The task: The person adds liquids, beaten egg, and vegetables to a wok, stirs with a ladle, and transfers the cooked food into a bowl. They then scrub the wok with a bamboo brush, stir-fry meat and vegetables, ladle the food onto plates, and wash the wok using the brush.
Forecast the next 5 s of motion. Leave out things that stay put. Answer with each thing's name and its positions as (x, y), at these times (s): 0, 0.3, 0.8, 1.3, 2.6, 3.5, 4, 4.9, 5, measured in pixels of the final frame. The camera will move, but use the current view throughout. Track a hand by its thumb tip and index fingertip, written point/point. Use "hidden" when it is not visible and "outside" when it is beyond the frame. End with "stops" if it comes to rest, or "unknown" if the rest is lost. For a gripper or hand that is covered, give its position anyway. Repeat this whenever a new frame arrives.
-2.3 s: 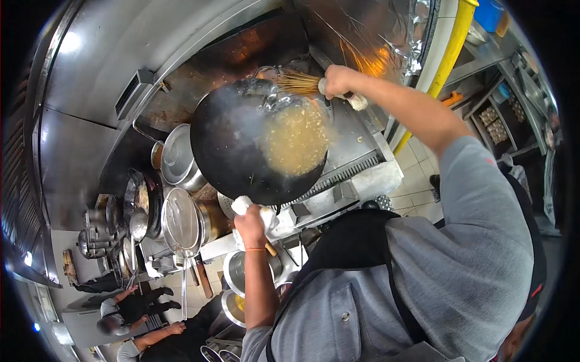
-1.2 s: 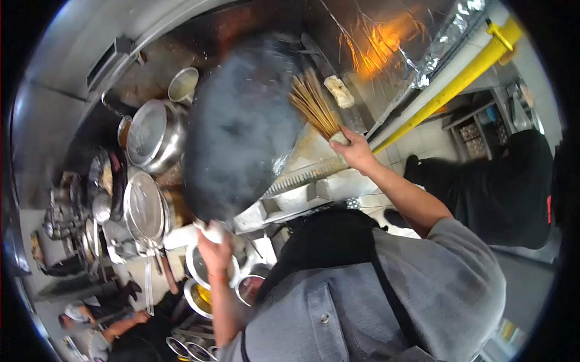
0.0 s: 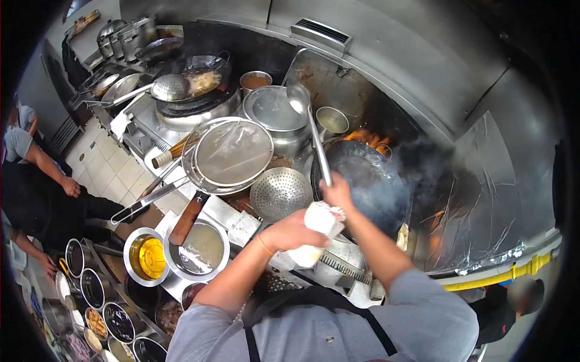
large black wok: (362, 188) (362, 188) (375, 201) (378, 209) (384, 199) (372, 182) (374, 188) (369, 187) (369, 186)
bamboo wok brush: hidden (381, 273) (381, 273) (381, 273) (430, 239) (347, 182) (345, 203) (362, 179) (371, 214)
white cloth: (317, 231) (305, 260) (349, 240) (339, 267) (353, 244) stops
long steel ladle with wooden grip: (313, 134) (303, 136) (380, 189) (371, 184) (270, 208) stops
left hand: (327, 245)/(337, 224) (313, 253)/(317, 247) (352, 228)/(356, 232) (344, 252)/(345, 253) (357, 234)/(360, 235) stops
right hand: (319, 189)/(323, 187) (315, 150)/(319, 154) (412, 210)/(405, 215) (380, 238)/(381, 229) (423, 278)/(430, 261) (362, 201)/(363, 188) (366, 218)/(363, 203) (373, 197)/(374, 197) (387, 219)/(385, 213)

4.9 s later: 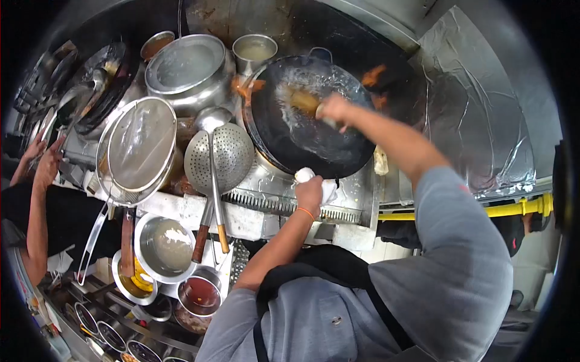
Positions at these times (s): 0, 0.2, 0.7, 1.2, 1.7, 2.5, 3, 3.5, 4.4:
large black wok: (312, 118) (312, 116) (318, 116) (336, 143) (379, 153) (324, 131) (318, 122) (320, 124) (329, 156)
bamboo wok brush: (308, 104) (330, 145) (345, 101) (387, 174) (398, 136) (413, 56) (387, 81) (289, 114) (373, 207)
white cloth: (318, 185) (318, 185) (321, 186) (284, 207) (311, 202) (302, 188) (298, 185) (302, 185) (319, 223)
left hand: (320, 176)/(323, 180) (320, 175)/(323, 181) (325, 177)/(326, 179) (289, 199)/(289, 203) (321, 204)/(304, 195) (301, 179)/(304, 183) (301, 176)/(303, 182) (304, 176)/(308, 182) (317, 214)/(317, 215)
right hand: (327, 123)/(329, 123) (352, 148)/(348, 141) (352, 119)/(351, 111) (397, 192)/(393, 176) (396, 158)/(398, 144) (409, 74)/(410, 68) (366, 111)/(367, 108) (312, 133)/(314, 125) (366, 224)/(379, 209)

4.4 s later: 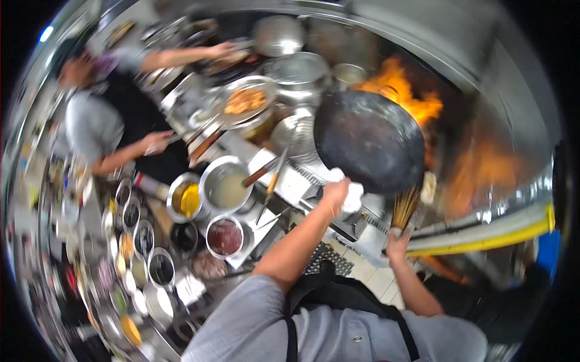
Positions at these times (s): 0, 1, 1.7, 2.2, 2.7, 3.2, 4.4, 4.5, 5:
large black wok: (370, 141) hidden (354, 171) stops
bamboo wok brush: (403, 214) hidden (392, 238) stops
white cloth: (347, 191) outside outside (200, 332) (369, 159) (261, 161) outside outside outside
long steel ladle with wooden grip: (282, 161) (282, 161) (282, 161) (282, 161) hidden hidden (253, 213) (223, 208) (215, 207)
small steel bowl: hidden outside outside (187, 310) (229, 231) (286, 136) outside stops
left hand: (347, 178)/(349, 187) outside outside (193, 322)/(190, 310) (363, 155)/(367, 148) (271, 162)/(267, 156) outside outside (182, 355)/(184, 351)
right hand: (393, 228)/(410, 223) outside outside (205, 319)/(209, 309) (424, 237)/(427, 240) (226, 241)/(223, 232) (229, 280)/(234, 279) (207, 259)/(211, 258) (196, 232)/(199, 234)

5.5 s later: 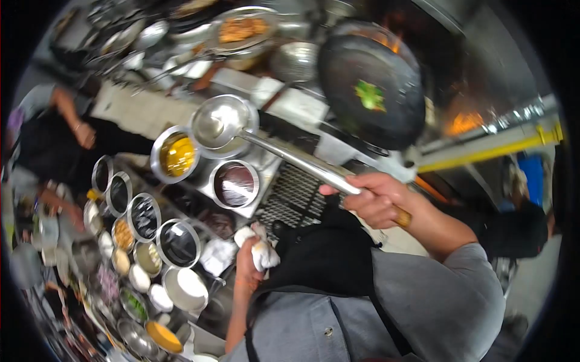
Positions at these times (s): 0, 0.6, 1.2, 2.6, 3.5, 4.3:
large black wok: (372, 91) (372, 91) (372, 91) (372, 91) (382, 56) (397, 50)
white cloth: (260, 248) (342, 158) (176, 73) (341, 170) (370, 114) (385, 94)
long steel ladle with wooden grip: (295, 158) (417, 108) (403, 116) (432, 140) (411, 70) (427, 98)
fine mesh skimmer with metal handle: (243, 30) (243, 30) (250, 25) (312, 17) stops
left hand: (255, 236)/(264, 234) (341, 138)/(337, 135) (187, 58)/(199, 62) (340, 147)/(343, 146) (372, 96)/(375, 100) (388, 83)/(388, 86)
right hand: (350, 176)/(327, 188) (438, 150)/(434, 145) (419, 160)/(419, 151) (440, 182)/(439, 176) (428, 109)/(431, 94) (454, 130)/(451, 111)

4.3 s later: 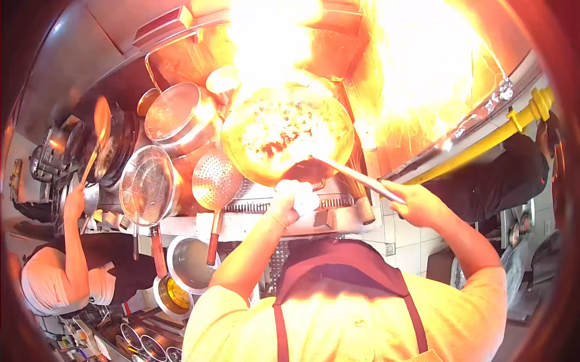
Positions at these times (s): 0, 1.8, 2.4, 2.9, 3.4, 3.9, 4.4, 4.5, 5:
large black wok: (288, 132) (297, 121) (289, 134) (292, 145) (301, 158) (305, 181) (315, 313) (320, 341) outside
white cloth: (301, 197) (298, 187) (293, 196) (299, 207) (309, 230) (329, 248) (366, 332) (370, 351) outside
long steel ladle with wooden grip: (349, 172) (353, 183) (344, 165) (350, 141) (328, 193) (348, 219) (359, 270) (370, 299) outside
left hand: (299, 180)/(299, 186) (292, 173)/(299, 176) (289, 179)/(296, 182) (297, 191)/(307, 193) (310, 216)/(315, 215) (327, 237)/(329, 238) (367, 330)/(364, 326) (371, 351)/(367, 347) outside
right hand: (394, 202)/(383, 178) (388, 222)/(384, 199) (387, 203)/(381, 178) (375, 179)/(372, 176) (355, 213)/(351, 223) (337, 264)/(332, 257) (416, 274)/(403, 286) (414, 305)/(403, 311) (412, 361)/(409, 361)

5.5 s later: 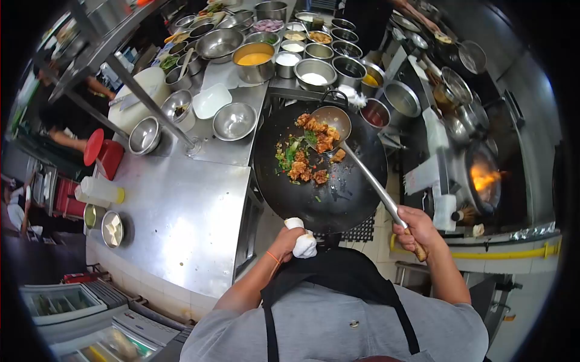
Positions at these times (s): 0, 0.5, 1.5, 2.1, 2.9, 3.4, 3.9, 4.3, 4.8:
large black wok: (320, 167) (315, 163) (328, 182) (363, 197) (322, 194) (304, 187) (305, 183) (317, 177) (356, 172)
white cloth: (302, 240) (304, 235) (325, 235) (370, 248) (321, 254) (307, 252) (307, 246) (314, 238) (355, 243)
long steel ladle with wooden grip: (367, 176) (326, 151) (343, 177) (385, 228) (275, 118) (242, 103) (243, 110) (319, 151) (378, 214)
left hand: (305, 231)/(307, 230) (307, 226)/(309, 225) (330, 222)/(333, 227) (369, 238)/(369, 238) (322, 239)/(328, 245) (309, 240)/(311, 244) (310, 234)/(311, 240) (317, 230)/(318, 233) (356, 232)/(358, 232)
right hand: (401, 207)/(390, 209) (367, 176)/(349, 181) (383, 207)/(374, 207) (397, 241)/(396, 248) (298, 130)/(303, 144) (256, 119)/(263, 125) (266, 137)/(268, 125) (356, 184)/(348, 187) (417, 249)/(417, 229)

